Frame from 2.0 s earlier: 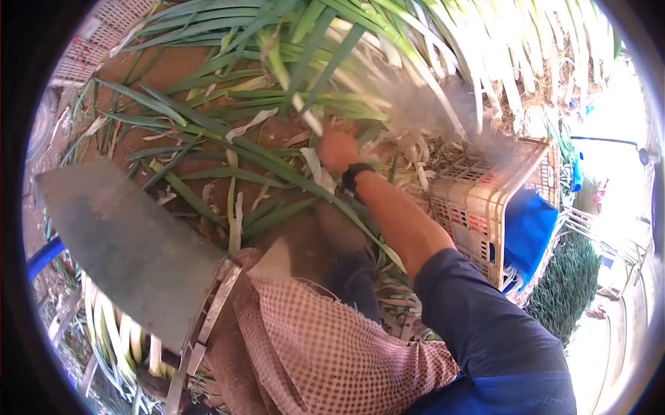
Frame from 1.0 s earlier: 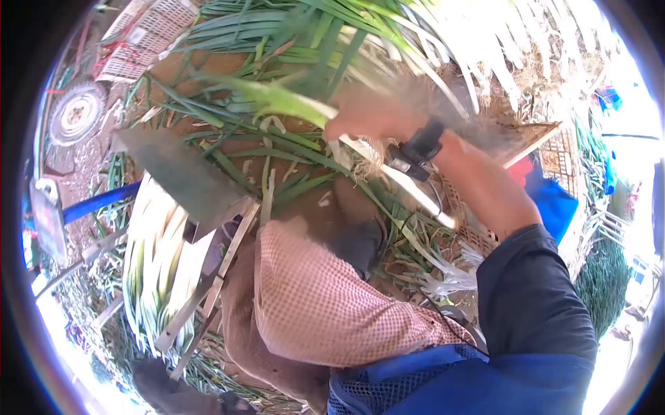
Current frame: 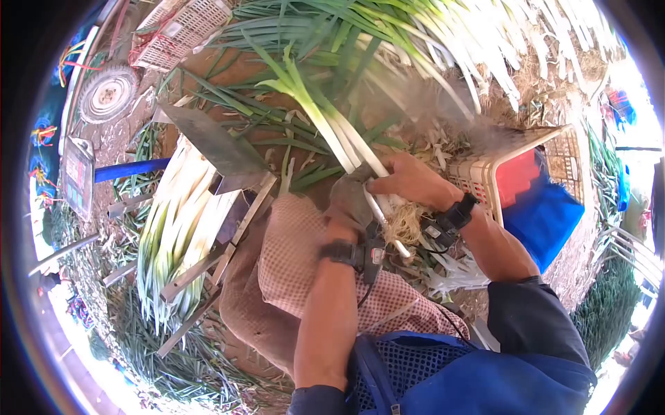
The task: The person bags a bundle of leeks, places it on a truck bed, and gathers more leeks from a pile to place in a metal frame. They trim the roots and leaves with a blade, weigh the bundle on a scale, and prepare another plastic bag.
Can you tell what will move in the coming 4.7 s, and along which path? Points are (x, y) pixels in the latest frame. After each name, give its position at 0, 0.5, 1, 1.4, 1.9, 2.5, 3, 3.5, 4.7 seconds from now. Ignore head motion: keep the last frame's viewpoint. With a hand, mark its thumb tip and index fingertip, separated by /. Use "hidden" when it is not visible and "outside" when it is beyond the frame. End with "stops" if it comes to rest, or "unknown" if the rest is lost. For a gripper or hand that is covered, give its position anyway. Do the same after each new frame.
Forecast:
bunch of leeks: (338, 135) (330, 158) (307, 125) (298, 137) (319, 156) (338, 153) (340, 156) (355, 173) (311, 221)
left hand: (363, 165)/(377, 166) (358, 166)/(359, 166) (352, 141)/(341, 138) (337, 151)/(335, 151) (338, 159)/(346, 158) (368, 173)/(370, 178) (357, 188)/(358, 196) (346, 169)/(358, 176) (179, 203)/(230, 116)
right hand: (375, 183)/(385, 183) (417, 210)/(409, 207) (395, 106)/(406, 97) (355, 125)/(362, 123) (368, 168)/(383, 150) (465, 210)/(464, 196) (379, 219)/(376, 205) (392, 237)/(397, 236) (473, 359)/(484, 311)

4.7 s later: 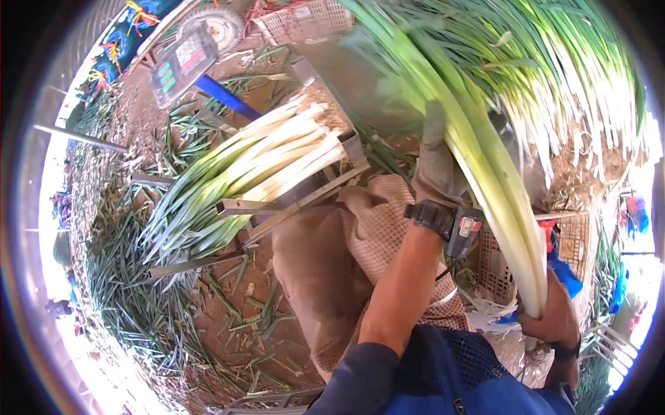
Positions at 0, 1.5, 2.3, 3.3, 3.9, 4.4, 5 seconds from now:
bunch of leeks: (478, 156) (267, 172) (270, 171) (256, 154) (243, 179) (239, 189) (223, 188)
left hand: (429, 104)/(468, 92) (246, 197)/(238, 168) (242, 187)/(230, 169) (239, 183)/(227, 163) (217, 188)/(211, 183) (163, 229)/(161, 232) (218, 184)/(220, 192)
right hand: (522, 311)/(529, 273) (302, 122)/(309, 117) (519, 78)/(517, 74) (323, 135)/(326, 137) (286, 160)/(273, 145) (278, 163)/(266, 143) (281, 162)/(275, 147)

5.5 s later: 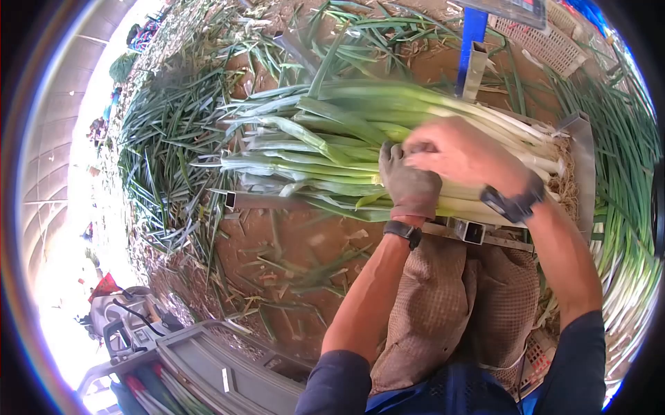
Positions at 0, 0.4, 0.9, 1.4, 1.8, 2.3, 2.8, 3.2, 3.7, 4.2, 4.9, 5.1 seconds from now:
small bunch of leeks: hidden hidden hidden hidden hidden hidden hidden hidden (624, 271) (631, 269) (589, 302) (579, 299)
long green leek leaf: (306, 137) (308, 136) (367, 109) (526, 86) (246, 375) hidden hidden hidden hidden hidden hidden hidden
left hand: (432, 160)/(421, 148) (435, 163)/(422, 152) (442, 164)/(438, 153) (408, 144)/(402, 142) (412, 150)/(403, 146) (430, 146)/(419, 143) (423, 139)/(404, 130) (432, 139)/(412, 127) (454, 142)/(434, 128) (460, 137)/(441, 119) (582, 305)/(578, 311) (577, 316)/(575, 318)
right hand: (411, 164)/(413, 151) (346, 169)/(354, 155) (400, 125)/(399, 127) (543, 109)/(541, 112) (353, 368)/(366, 355) (507, 203)/(518, 190) (573, 282)/(574, 277) (610, 295)/(620, 298) (612, 293)/(616, 292) (620, 299)/(622, 299) (577, 339)/(564, 339) (579, 311)/(566, 316)

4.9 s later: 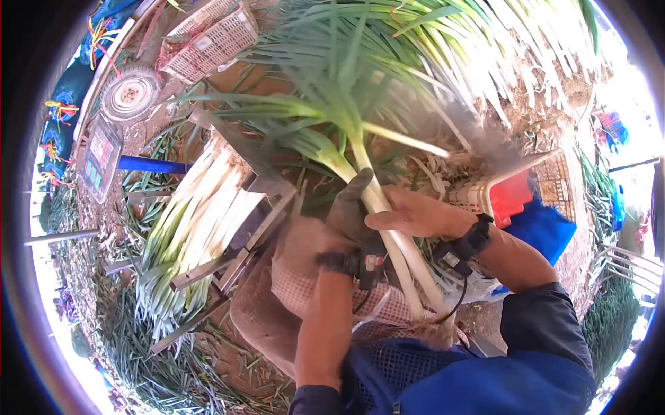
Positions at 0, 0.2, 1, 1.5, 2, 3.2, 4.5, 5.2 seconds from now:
small bunch of leeks: (353, 166) (345, 179) (386, 175) (382, 159) (381, 163) (433, 104) (220, 219) (225, 236)
left hand: (358, 174)/(375, 175) (368, 186)/(378, 185) (374, 176)/(375, 181) (368, 154)/(373, 156) (354, 151)/(367, 156) (363, 20)/(401, 48) (148, 248)/(150, 244) (166, 237)/(152, 227)
right hand: (373, 211)/(380, 218) (384, 171)/(389, 186) (380, 183)/(381, 178) (392, 160)/(397, 163) (345, 173)/(364, 193) (541, 50)/(527, 57) (219, 160)/(221, 151) (208, 174)/(205, 169)

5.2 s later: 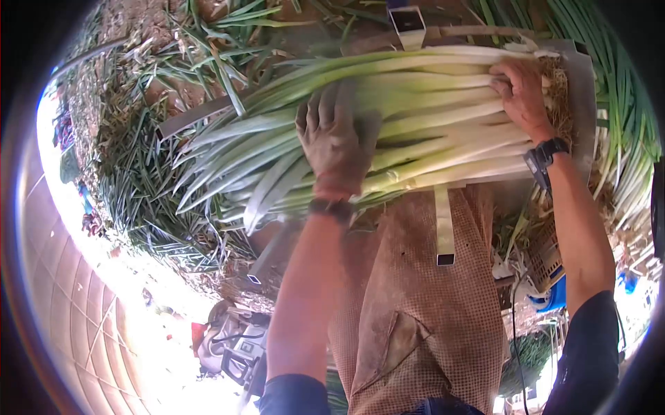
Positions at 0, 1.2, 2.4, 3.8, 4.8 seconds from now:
small bunch of leeks: (369, 99) (337, 114) stops
long knife with wooden handle: hidden hidden (200, 211) (214, 193) (99, 271)
left hand: (373, 117)/(347, 83) (201, 270)/(193, 265) (312, 324)/(312, 319) (230, 294)/(224, 282) (176, 246)/(178, 237)
right hand: (494, 80)/(495, 73) (500, 82)/(500, 62) (305, 285)/(312, 280) (239, 209)/(242, 202) (200, 303)/(208, 301)

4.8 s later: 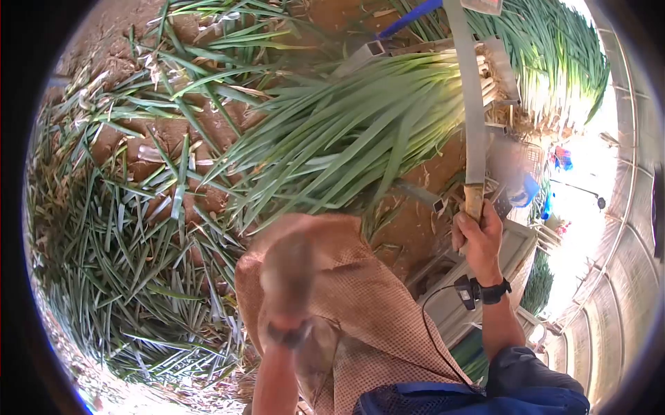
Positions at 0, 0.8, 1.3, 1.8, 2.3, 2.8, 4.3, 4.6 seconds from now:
long knife with wooden handle: (473, 119) (405, 64) (379, 91) (372, 89) (348, 75) (341, 70) (349, 88) (343, 82)
bunch of green leek tops: hidden hidden hidden (310, 173) (317, 168) (320, 166) (336, 184) (337, 190)
left hand: (312, 247)/(302, 238) (350, 108)/(338, 109) (321, 69)/(318, 71) (308, 113)/(311, 114) (314, 113)/(317, 117) (315, 113)/(318, 117) (323, 135)/(326, 132) (320, 153)/(323, 150)
right hand: (462, 213)/(462, 210) (469, 222)/(467, 200) (458, 209)/(455, 190) (456, 196)/(451, 176) (440, 185)/(422, 153) (438, 179)/(416, 141) (431, 186)/(409, 152) (390, 170)/(377, 140)

